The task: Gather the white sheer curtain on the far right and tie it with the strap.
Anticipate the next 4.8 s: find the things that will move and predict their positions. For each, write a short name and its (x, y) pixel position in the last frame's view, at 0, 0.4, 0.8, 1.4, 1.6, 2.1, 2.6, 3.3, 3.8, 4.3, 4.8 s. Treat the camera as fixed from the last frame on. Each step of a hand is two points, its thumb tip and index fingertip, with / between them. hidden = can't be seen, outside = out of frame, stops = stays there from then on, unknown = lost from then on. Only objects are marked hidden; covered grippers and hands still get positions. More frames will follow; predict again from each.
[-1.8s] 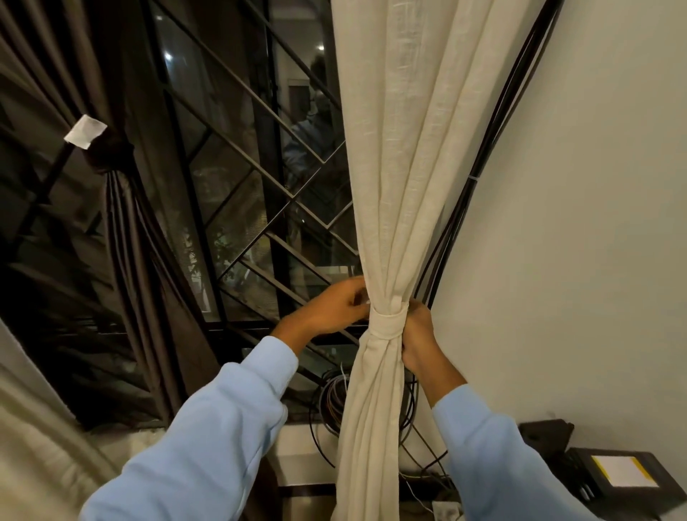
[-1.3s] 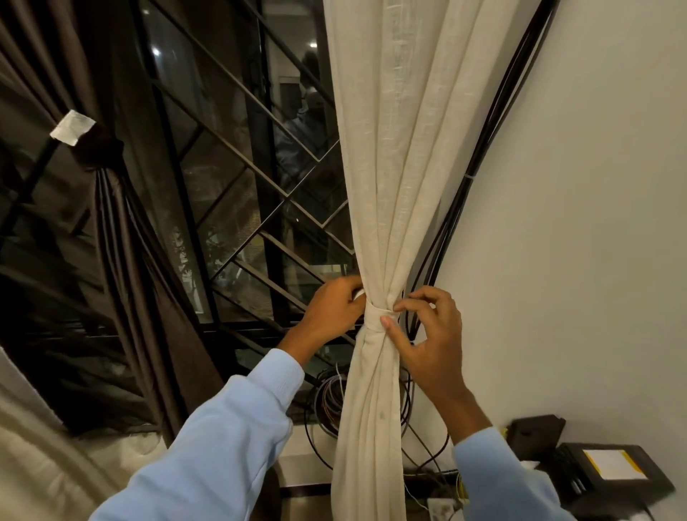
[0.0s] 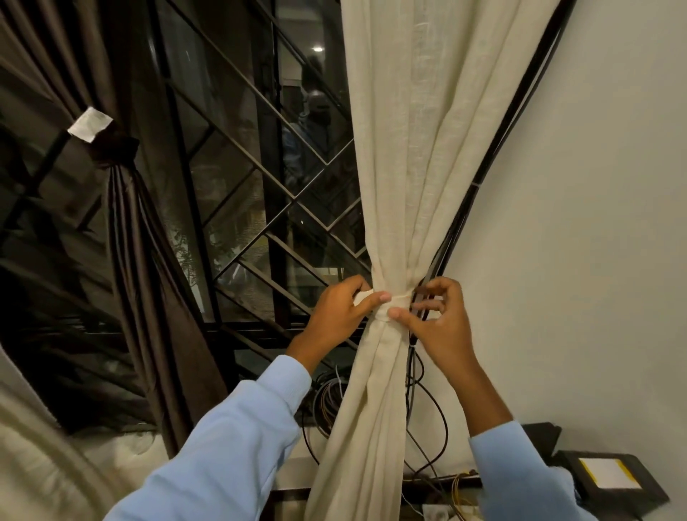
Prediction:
white sheer curtain: (397, 242) (411, 233) (403, 242) (386, 236) (388, 233) (394, 231) (400, 237) (398, 238) (397, 236) stops
white fabric curtain strap: (386, 304) (395, 303) (394, 318) (386, 316) (386, 301) (393, 299) (395, 304) (390, 308) (392, 306) (385, 307) (390, 296)
left hand: (388, 292)/(367, 302) (370, 303)/(363, 301) (387, 309)/(370, 319) (395, 273)/(371, 229) (389, 277)/(380, 228) (389, 303)/(383, 288) (406, 316)/(387, 294) (393, 321)/(384, 304) (391, 297)/(384, 306) (388, 310)/(382, 301) (392, 325)/(384, 322)
right hand: (388, 312)/(419, 284) (392, 312)/(397, 307) (376, 325)/(397, 310) (400, 332)/(382, 316) (399, 309)/(387, 302) (397, 282)/(392, 275) (398, 287)/(399, 280) (396, 298)/(394, 302) (394, 292)/(399, 286) (395, 303)/(389, 302) (393, 324)/(398, 320)

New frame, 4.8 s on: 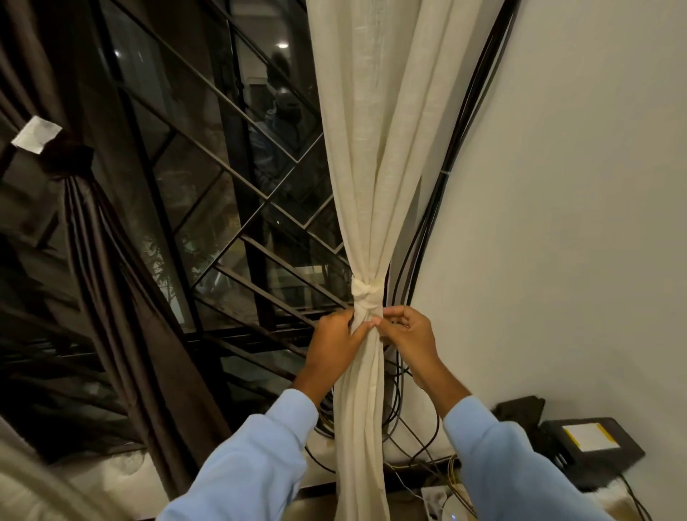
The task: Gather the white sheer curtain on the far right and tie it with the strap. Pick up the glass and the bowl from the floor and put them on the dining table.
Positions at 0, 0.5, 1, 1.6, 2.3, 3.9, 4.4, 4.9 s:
white sheer curtain: (370, 228) (367, 235) (366, 253) (366, 253) (366, 253) hidden hidden hidden
clear cut-pattern glass: hidden hidden hidden hidden (20, 503) hidden (103, 488) outside
left hand: (373, 319)/(365, 317) (357, 343)/(354, 359) (334, 431)/(335, 417) (140, 497)/(140, 479) outside unknown
right hand: (374, 318)/(379, 313) (383, 335)/(388, 330) (336, 423)/(331, 412) (167, 482)/(162, 470) outside/(61, 515) unknown

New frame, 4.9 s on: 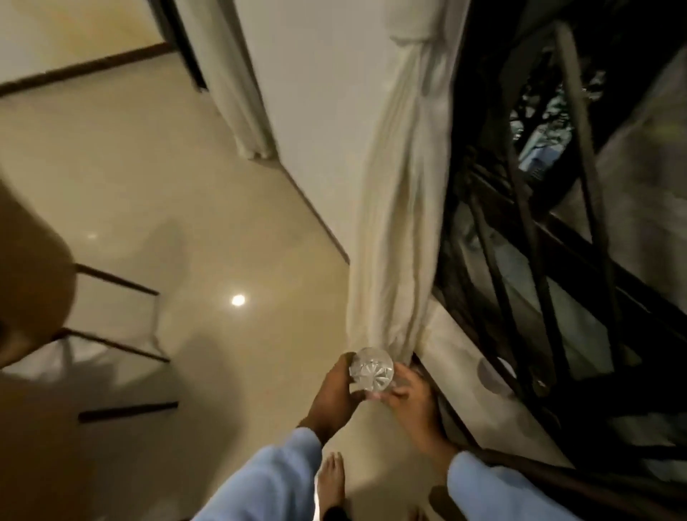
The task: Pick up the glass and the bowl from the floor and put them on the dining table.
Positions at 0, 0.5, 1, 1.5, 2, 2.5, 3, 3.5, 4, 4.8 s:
clear cut-pattern glass: (371, 370) (145, 362) outside outside outside outside outside outside outside outside
left hand: (372, 393)/(363, 362) (159, 390)/(139, 356) outside outside outside outside outside outside outside outside
right hand: (375, 401)/(384, 370) (171, 387)/(182, 342) outside outside outside outside outside outside outside outside

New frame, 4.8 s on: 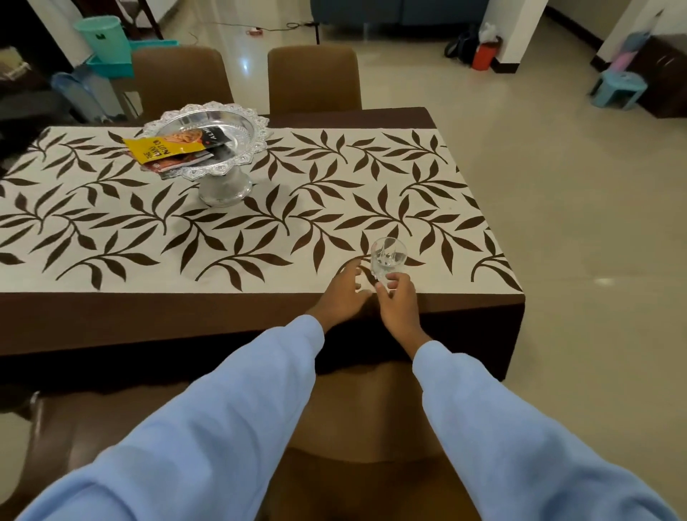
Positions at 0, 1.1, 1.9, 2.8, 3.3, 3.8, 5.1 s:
left hand: (370, 289)/(362, 260) outside unknown
right hand: (378, 283)/(387, 276) outside unknown

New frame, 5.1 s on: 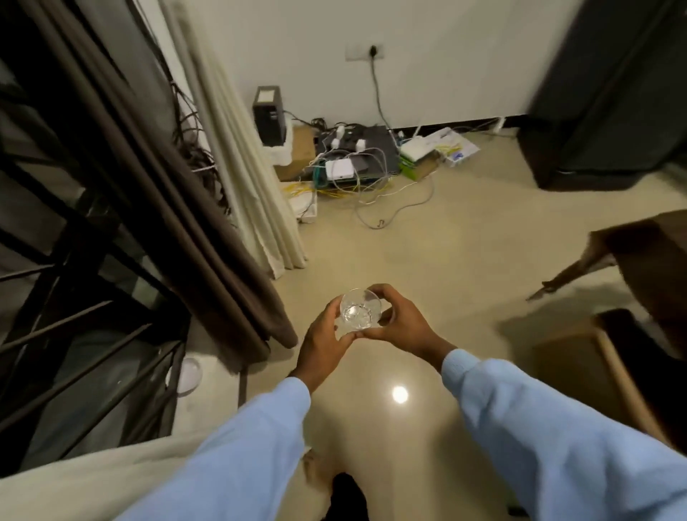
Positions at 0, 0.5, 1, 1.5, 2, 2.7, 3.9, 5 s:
clear cut-pattern glass: (360, 309) (646, 286) outside outside outside outside outside outside
left hand: (361, 335)/(345, 298) (652, 322)/(629, 262) outside outside outside outside outside outside
right hand: (355, 337)/(365, 296) (638, 316)/(672, 263) outside outside outside outside outside outside

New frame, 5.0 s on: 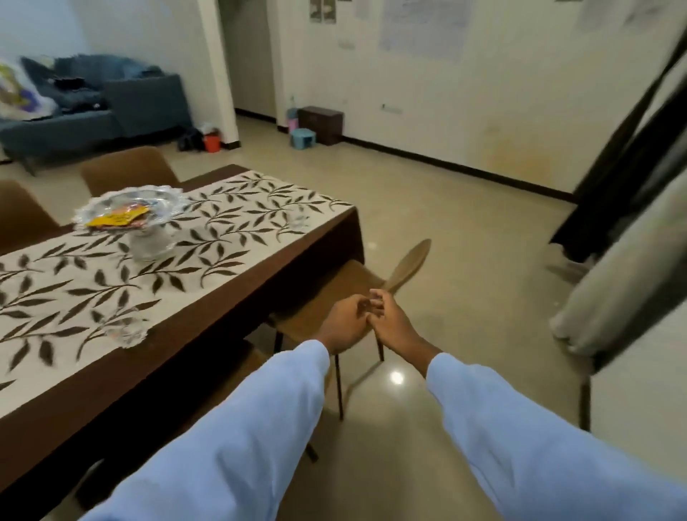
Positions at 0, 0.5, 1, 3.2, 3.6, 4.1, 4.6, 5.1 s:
small white bowl with handle: hidden hidden hidden outside outside outside (336, 336) (290, 291)
left hand: (371, 316)/(376, 308) (529, 407)/(544, 401) outside outside outside outside/(438, 499) (311, 344)/(315, 322) (274, 303)/(270, 285)
right hand: (370, 315)/(371, 293) (538, 408)/(556, 393) outside outside outside outside (356, 350)/(365, 333) (305, 298)/(311, 286)

